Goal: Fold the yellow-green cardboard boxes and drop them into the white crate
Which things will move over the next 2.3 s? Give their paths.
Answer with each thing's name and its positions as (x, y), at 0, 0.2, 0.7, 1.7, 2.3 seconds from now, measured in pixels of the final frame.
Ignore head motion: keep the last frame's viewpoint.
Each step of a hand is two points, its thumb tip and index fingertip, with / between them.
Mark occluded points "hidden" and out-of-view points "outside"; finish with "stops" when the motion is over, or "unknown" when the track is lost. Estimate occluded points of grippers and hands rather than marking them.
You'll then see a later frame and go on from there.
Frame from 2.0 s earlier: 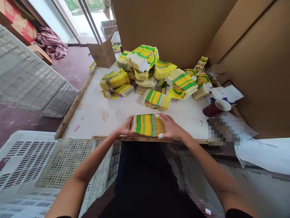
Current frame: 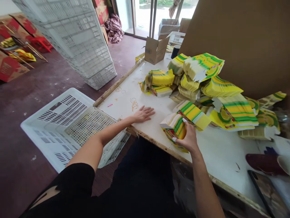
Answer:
bunch of tan rubber bands: (134, 104) (131, 102) (125, 97) hidden (129, 102)
left hand: (148, 117)/(153, 113) (138, 104)/(140, 99) (125, 91)/(122, 88) (134, 95)/(134, 91) (131, 107)/(125, 97)

